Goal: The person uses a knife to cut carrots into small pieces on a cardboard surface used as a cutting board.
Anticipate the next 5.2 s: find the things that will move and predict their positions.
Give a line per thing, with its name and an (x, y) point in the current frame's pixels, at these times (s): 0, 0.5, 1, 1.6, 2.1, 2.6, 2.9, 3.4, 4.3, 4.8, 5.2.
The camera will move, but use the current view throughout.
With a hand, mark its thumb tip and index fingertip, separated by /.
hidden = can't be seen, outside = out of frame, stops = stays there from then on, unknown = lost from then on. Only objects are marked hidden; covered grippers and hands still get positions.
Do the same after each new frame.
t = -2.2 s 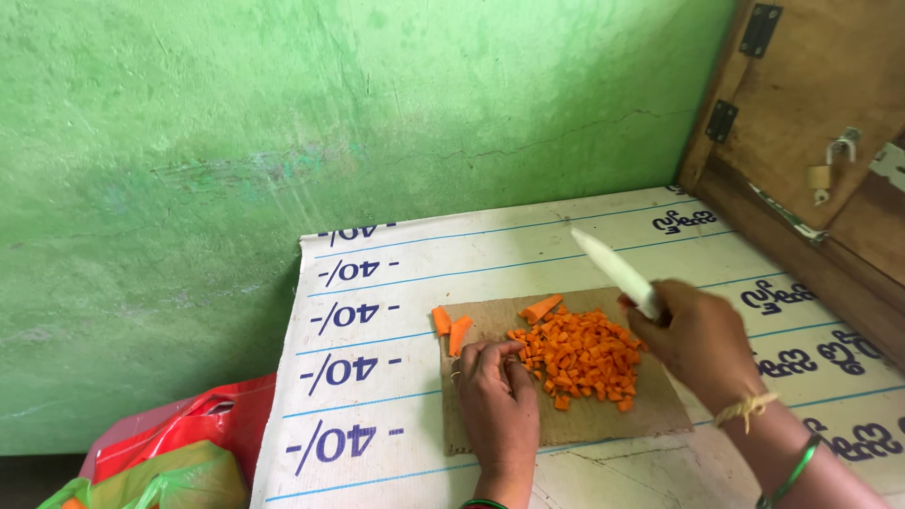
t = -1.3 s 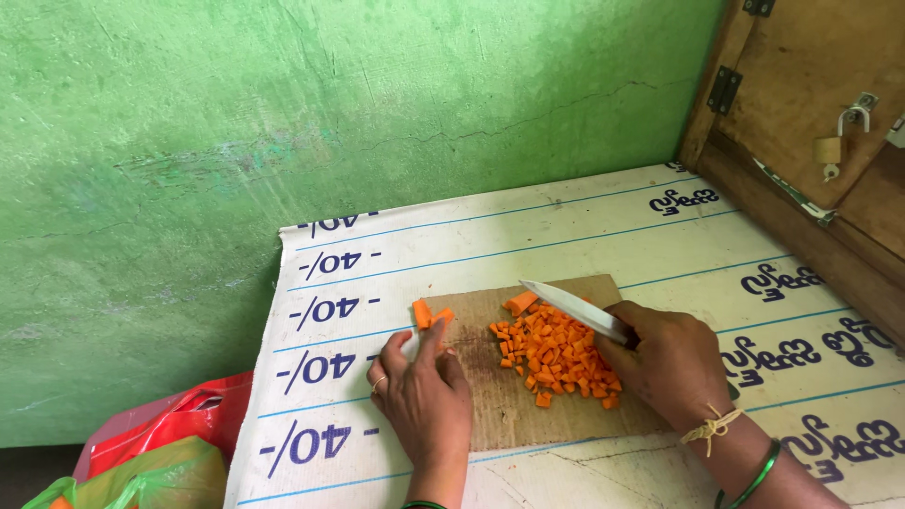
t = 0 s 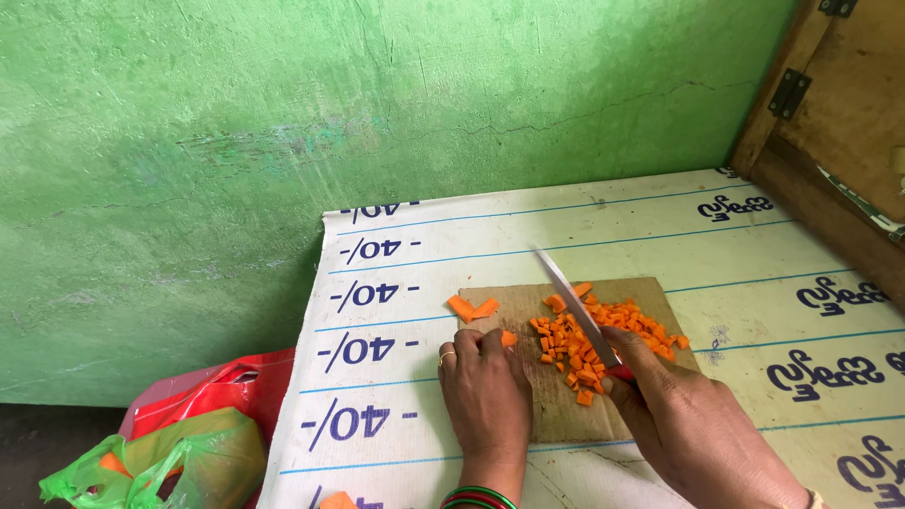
kitchen knife: (588, 327) (582, 356) (585, 372) (578, 382) (570, 384) (550, 381) (558, 394) (572, 403) (635, 251) (620, 317) (608, 347)
small carrot piece: (508, 339) (514, 342) (513, 344) (516, 349) (521, 355) (519, 353) (520, 353) (520, 361) (523, 326) (576, 336) (577, 339)
left hand: (506, 350)/(497, 340) (519, 357)/(500, 332) (534, 362)/(503, 342) (526, 360)/(509, 350) (512, 363)/(506, 350) (511, 363)/(506, 348) (510, 363)/(506, 348) (509, 365)/(505, 349) (537, 331)/(526, 336) (573, 341)/(583, 330) (591, 366)/(597, 368)
right hand: (609, 387)/(610, 329) (629, 419)/(626, 366) (636, 425)/(627, 395) (631, 431)/(610, 391) (650, 474)/(600, 387) (607, 465)/(571, 388) (620, 470)/(582, 404) (620, 467)/(592, 407) (664, 301)/(662, 297) (619, 347)/(638, 328) (589, 377)/(640, 366)

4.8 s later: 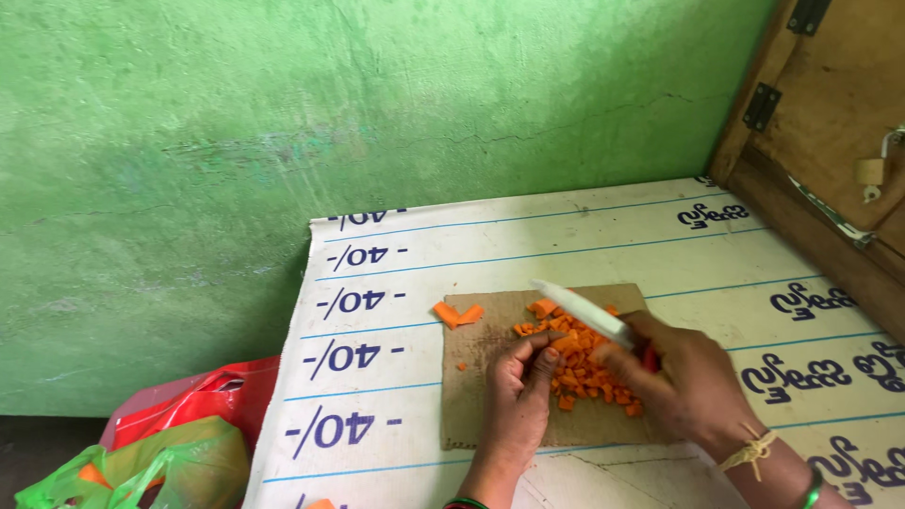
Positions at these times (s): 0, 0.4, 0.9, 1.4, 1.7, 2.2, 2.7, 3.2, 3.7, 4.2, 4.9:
kitchen knife: (605, 324) (594, 354) (585, 353) (593, 324) (594, 344) (584, 354) (600, 331) (589, 352) (575, 365) (574, 379) (596, 336)
small carrot piece: (561, 344) (562, 346) (564, 349) (565, 352) (573, 362) (570, 358) (566, 355) (580, 371) hidden hidden (574, 364)
left hand: (559, 349)/(569, 337) (577, 372)/(583, 375) (569, 372)/(582, 374) (558, 350)/(578, 365) (573, 364)/(584, 375) (574, 376)/(585, 378) (557, 351)/(572, 379) (575, 365)/(585, 385) (572, 385)/(586, 398) (564, 382)/(583, 394) (564, 355)/(582, 385)
right hand: (604, 353)/(623, 334) (575, 384)/(625, 372) (576, 378)/(613, 375) (603, 342)/(637, 355) (576, 379)/(625, 358) (573, 381)/(621, 378) (588, 366)/(633, 361) (575, 389)/(618, 367) (566, 393)/(603, 381) (568, 405)/(602, 387) (583, 371)/(621, 347)

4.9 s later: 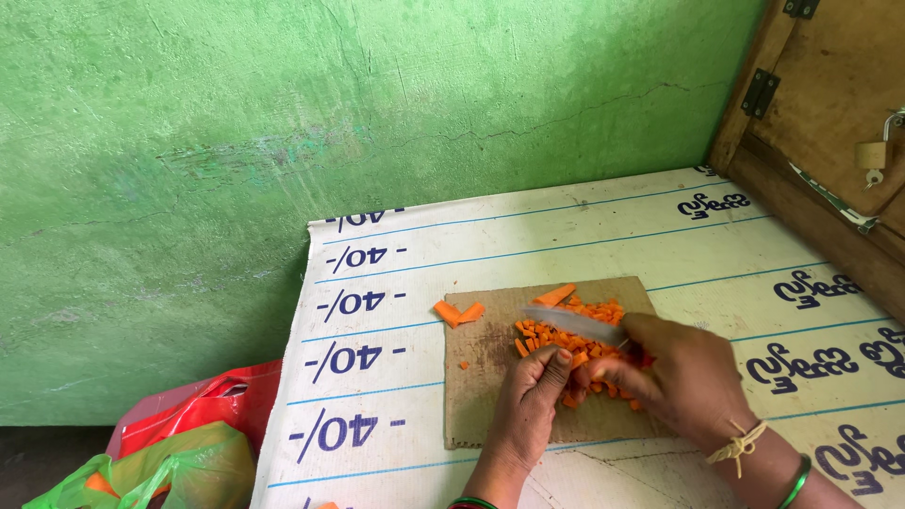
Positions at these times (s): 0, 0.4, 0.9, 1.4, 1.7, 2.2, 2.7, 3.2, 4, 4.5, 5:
kitchen knife: (597, 329) (577, 358) (578, 360) (576, 367) (574, 367) (566, 377) (562, 394) (607, 313) (579, 359) (571, 378) (567, 379)
small carrot piece: (575, 359) hidden hidden hidden hidden hidden hidden (551, 347) (581, 373) (583, 377) (584, 380)
left hand: (564, 350)/(584, 380) (571, 369)/(587, 383) (574, 365)/(592, 384) (570, 366)/(596, 379) (567, 365)/(597, 385) (567, 388)/(571, 407) (561, 361)/(561, 399) (542, 342)/(562, 351) (573, 371)/(572, 367) (570, 386)/(571, 371) (568, 374)/(570, 361)
right hand: (584, 366)/(623, 341) (567, 384)/(610, 367) (567, 394)/(609, 372) (562, 406)/(609, 377) (564, 402)/(606, 376) (564, 408)/(602, 385) (568, 416)/(590, 386) (595, 352)/(643, 334) (564, 397)/(612, 364) (567, 406)/(609, 378) (573, 398)/(597, 375)

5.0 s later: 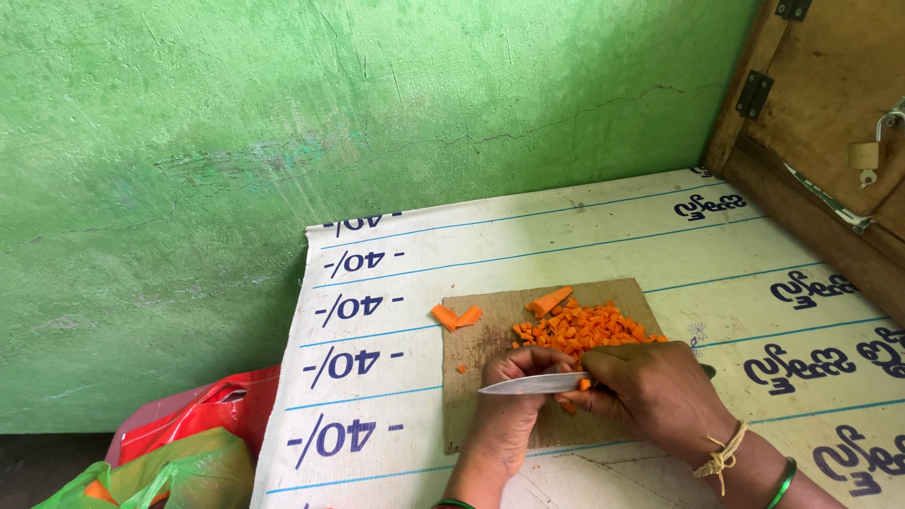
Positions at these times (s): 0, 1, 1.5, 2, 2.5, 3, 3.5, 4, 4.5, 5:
kitchen knife: (563, 382) (573, 367) (572, 378) (571, 383) (579, 375) (577, 382) (568, 386) (595, 329) (603, 316) (610, 311)
thin carrot strip: hidden hidden hidden hidden hidden hidden hidden hidden (521, 357) (546, 345)
left hand: (564, 377)/(566, 364) (564, 381)/(568, 367) (561, 392)/(563, 376) (565, 395)/(566, 385) (563, 391)/(569, 373) (564, 398)/(560, 395) (563, 392)/(566, 383) (520, 346)/(527, 339) (517, 370)/(510, 338) (538, 354)/(529, 350)
right hand: (569, 401)/(594, 378) (560, 405)/(607, 374) (562, 416)/(604, 388) (568, 419)/(600, 390) (566, 419)/(610, 383) (559, 419)/(610, 387) (566, 413)/(601, 389) (596, 345)/(624, 340) (604, 334)/(633, 336) (600, 338)/(634, 321)

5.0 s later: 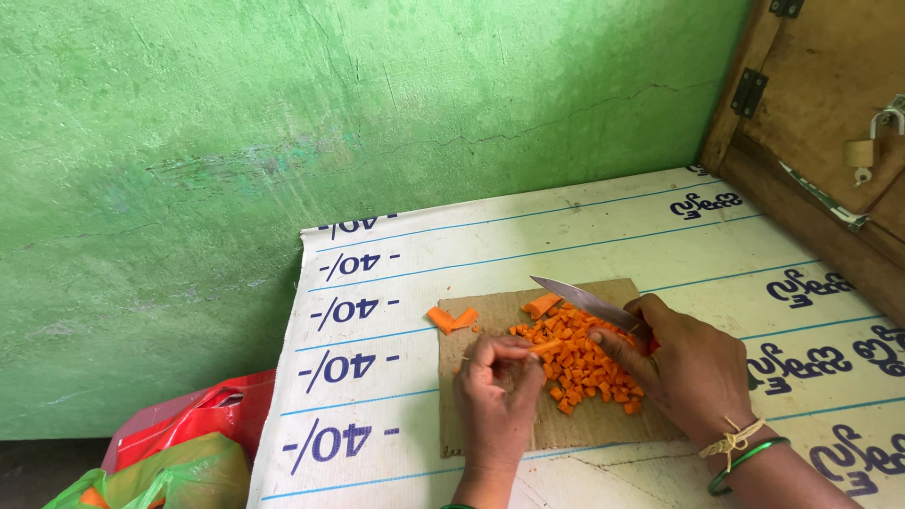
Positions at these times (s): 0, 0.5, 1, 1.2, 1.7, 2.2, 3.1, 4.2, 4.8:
kitchen knife: (608, 311) (585, 352) (579, 355) (580, 349) (590, 335) (575, 354) (587, 340) (569, 381) (578, 361)
thin carrot strip: (544, 346) (575, 366) (572, 361) (571, 359) (568, 355) (568, 357) (567, 361) hidden (578, 381)
left hand: (536, 355)/(527, 351) (570, 366)/(579, 359) (570, 366)/(579, 359) (553, 354)/(561, 352) (560, 358)/(565, 350) (571, 368)/(576, 364) (561, 364)/(561, 351) (569, 395)/(576, 374) (569, 383)/(571, 366)
right hand: (598, 339)/(633, 321) (569, 384)/(620, 362) (573, 378)/(615, 367) (579, 374)/(615, 362) (575, 375)/(621, 347) (565, 381)/(609, 369) (573, 379)/(615, 349) (566, 406)/(598, 384) (564, 412)/(612, 370)

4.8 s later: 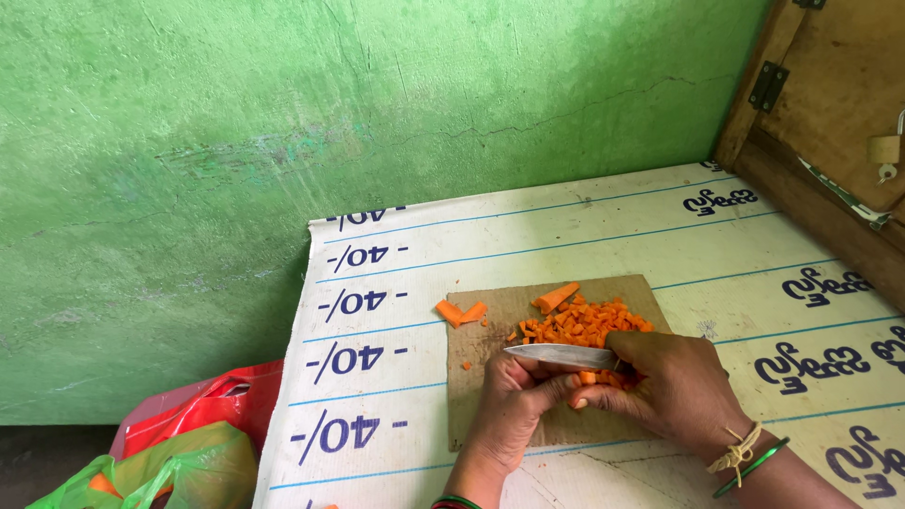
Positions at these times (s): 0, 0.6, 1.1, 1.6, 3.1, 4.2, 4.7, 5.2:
kitchen knife: (585, 356) (576, 383) (596, 340) (581, 373) (576, 392) (640, 310) (814, 255) (816, 275)
thin carrot strip: (585, 376) (575, 364) (567, 355) (591, 386) hidden hidden hidden hidden
left hand: (577, 378)/(578, 361) (574, 391)/(576, 385) (557, 361)/(556, 350) (574, 389)/(581, 375) (577, 394)/(585, 383) (588, 385)/(600, 369) (809, 468)/(792, 441) (687, 427)/(689, 377)
right hand: (571, 407)/(621, 366) (570, 415)/(609, 385) (580, 397)/(626, 352) (573, 415)/(613, 379) (572, 417)/(599, 387) (647, 336)/(650, 307) (797, 271)/(832, 307) (803, 288)/(827, 319)

